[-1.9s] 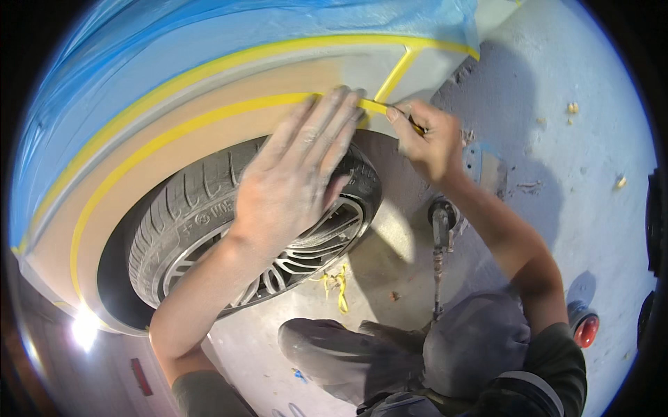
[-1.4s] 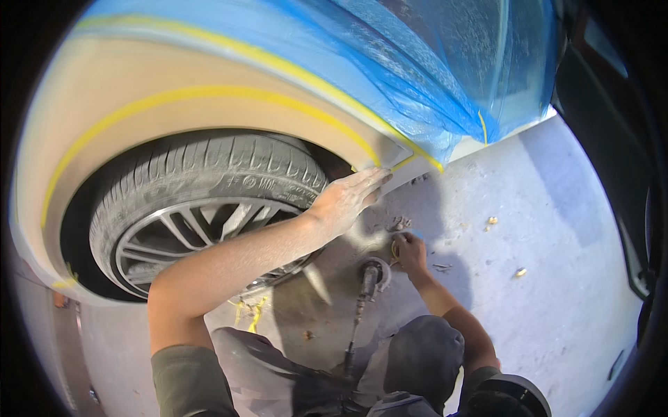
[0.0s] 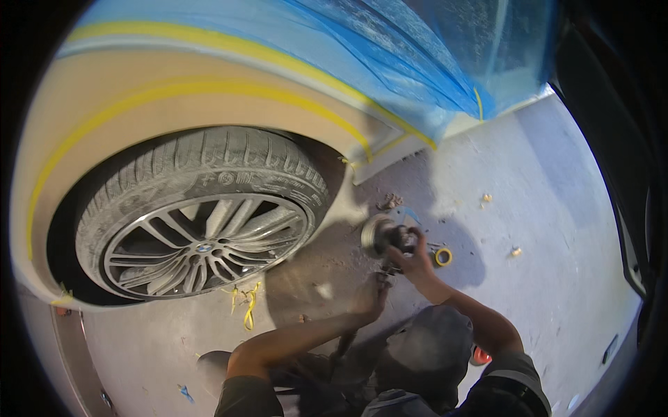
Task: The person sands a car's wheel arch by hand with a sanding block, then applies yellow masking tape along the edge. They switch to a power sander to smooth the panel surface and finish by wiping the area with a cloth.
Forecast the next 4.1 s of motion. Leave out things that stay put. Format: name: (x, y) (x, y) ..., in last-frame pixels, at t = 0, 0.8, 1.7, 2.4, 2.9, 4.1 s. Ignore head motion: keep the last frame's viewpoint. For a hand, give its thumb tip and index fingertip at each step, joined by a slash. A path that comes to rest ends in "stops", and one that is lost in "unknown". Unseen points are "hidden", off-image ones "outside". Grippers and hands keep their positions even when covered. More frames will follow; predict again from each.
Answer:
pneumatic orbital sander: (388, 239) (357, 107) (139, 152) (145, 143) (227, 155) (139, 156)
left hand: (389, 286)/(381, 276) (375, 243)/(360, 204) (263, 278)/(261, 229) (227, 289)/(228, 236) (219, 309)/(220, 244) (237, 280)/(245, 244)
right hand: (385, 248)/(408, 229) (258, 130)/outside (93, 220)/(50, 156) unknown

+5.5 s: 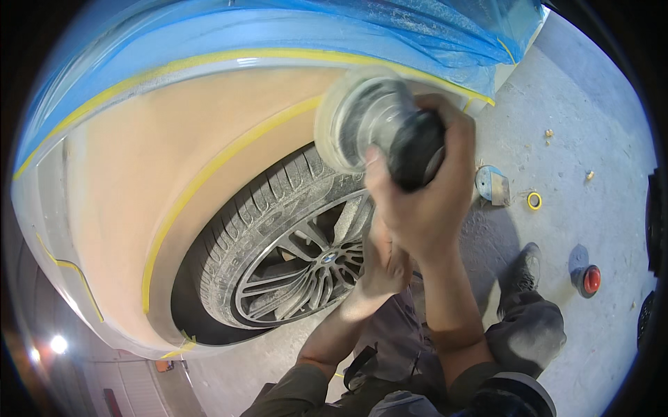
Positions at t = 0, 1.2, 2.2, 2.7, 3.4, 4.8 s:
pneumatic orbital sander: (384, 130) (424, 130) (303, 143) (329, 141) (446, 140) (433, 129)
left hand: (407, 234)/(400, 207) (415, 221)/(409, 211) (397, 250)/(389, 229) (410, 246)/(391, 212) (432, 205)/(422, 200) (439, 201)/(435, 200)
right hand: (367, 154)/(404, 101) (413, 139)/(450, 111) (329, 167)/(373, 100) (351, 175)/(398, 116) (446, 140)/(469, 129) (442, 141)/(464, 123)

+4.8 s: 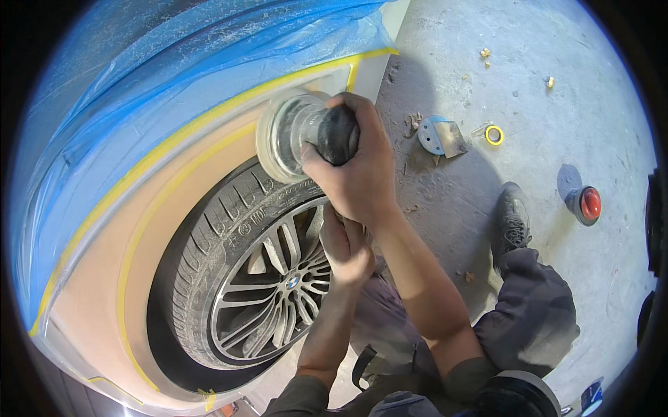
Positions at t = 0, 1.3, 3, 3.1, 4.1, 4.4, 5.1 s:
pneumatic orbital sander: (310, 131) (144, 283) (394, 127) (398, 126) (437, 90) (425, 95) (423, 97)
long strip of yellow masking tape: (177, 179) (177, 179) (162, 254) (162, 249) (371, 367) stops
left hand: (354, 203)/(356, 199) (280, 328)/(276, 300) (175, 371)/(174, 374) (180, 370)/(179, 373) outside (321, 408)/(318, 403) (262, 216)/(200, 175)
right hand: (318, 145)/(340, 107) (141, 337)/(93, 321) (400, 141)/(406, 105) (403, 138)/(410, 102) (442, 104)/(453, 73) (429, 107)/(438, 74) (427, 112)/(435, 78)

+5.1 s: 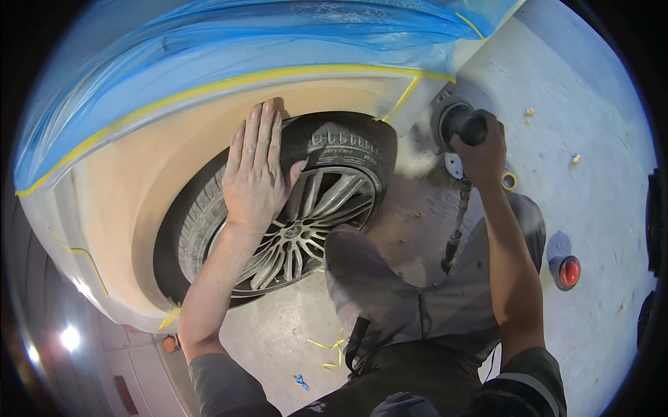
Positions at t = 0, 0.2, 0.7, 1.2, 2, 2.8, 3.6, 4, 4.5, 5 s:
pneumatic orbital sander: (460, 124) (457, 124) (459, 127) (457, 124) (439, 101) (467, 195) (454, 232) (455, 221) (455, 223) (462, 225)
red-handled round applicator pad: (569, 272) (569, 272) (569, 272) (569, 272) (569, 272) (569, 272) (287, 142) (167, 195) (181, 169) (231, 125)
left hand: (305, 160)/(275, 108) (334, 138)/(309, 83) (366, 149)/(379, 104) (228, 165)/(175, 124) (459, 185)/(452, 164) (451, 191)/(449, 207) (417, 225)/(416, 213) (367, 241)/(366, 229) (382, 242)/(380, 228) (401, 241)/(401, 222)
right hand: (459, 137)/(476, 114) (457, 138)/(473, 115) (456, 141)/(476, 116) (455, 137)/(471, 113) (442, 112)/(457, 83) (592, 210)/(597, 203) (305, 142)/(297, 108) (175, 193)/(176, 179) (181, 173)/(175, 152) (220, 133)/(234, 106)

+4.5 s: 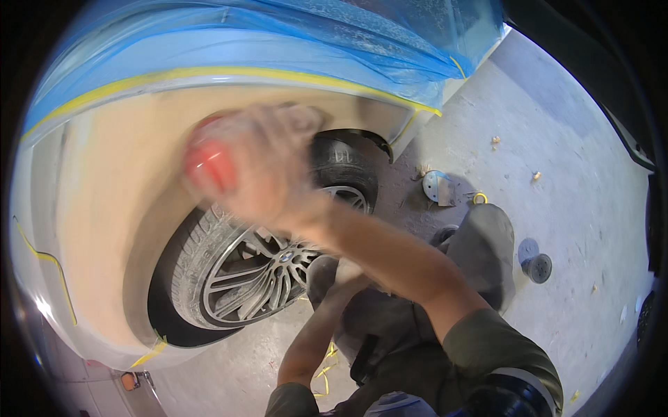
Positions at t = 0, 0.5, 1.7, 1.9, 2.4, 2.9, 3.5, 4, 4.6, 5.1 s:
pneumatic orbital sander: (446, 237) (449, 239) (446, 240) (447, 240) (467, 156) (363, 64) (253, 83) (226, 114) (162, 203) (317, 105)
red-handled round applicator pad: (212, 162) (275, 124) (545, 256) (535, 264) stops
left hand: (379, 260)/(375, 248) (394, 259)/(391, 242) (446, 254)/(439, 249) (450, 253)/(438, 254) (475, 198)/(459, 177) (420, 138)/(408, 111) (352, 137)/(355, 119) (361, 162)/(358, 138) (350, 189)/(322, 173) (379, 170)/(394, 159)
right hand: (205, 168)/(211, 138) (255, 131)/(279, 105) (540, 252)/(551, 250) (531, 261)/(541, 257) (467, 191)/(495, 141) (351, 94)/(375, 30) (241, 131)/(208, 67) (218, 163)/(170, 122) (174, 246)/(114, 238) (311, 136)/(307, 80)

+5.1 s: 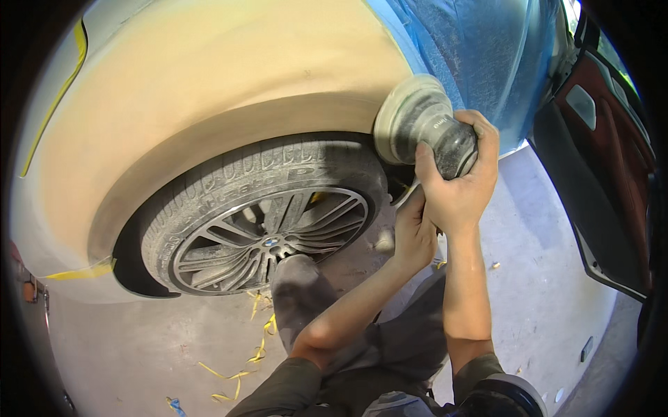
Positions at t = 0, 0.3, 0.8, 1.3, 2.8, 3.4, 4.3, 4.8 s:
pneumatic orbital sander: (430, 130) (343, 102) (245, 117) (400, 103) (535, 72) (509, 131) (522, 145) (497, 128)
left hand: (433, 197)/(442, 195) (388, 208)/(389, 201) (343, 225)/(348, 209) (403, 185)/(413, 188) (532, 130)/(535, 126) (466, 293)/(482, 252) (542, 236)/(563, 202) (466, 214)/(462, 178)
right hand: (425, 147)/(456, 116) (337, 130)/(373, 71) (253, 181)/(258, 119) (398, 123)/(440, 90) (539, 92)/(561, 66) (506, 141)/(530, 125) (522, 154)/(536, 138) (493, 144)/(518, 118)

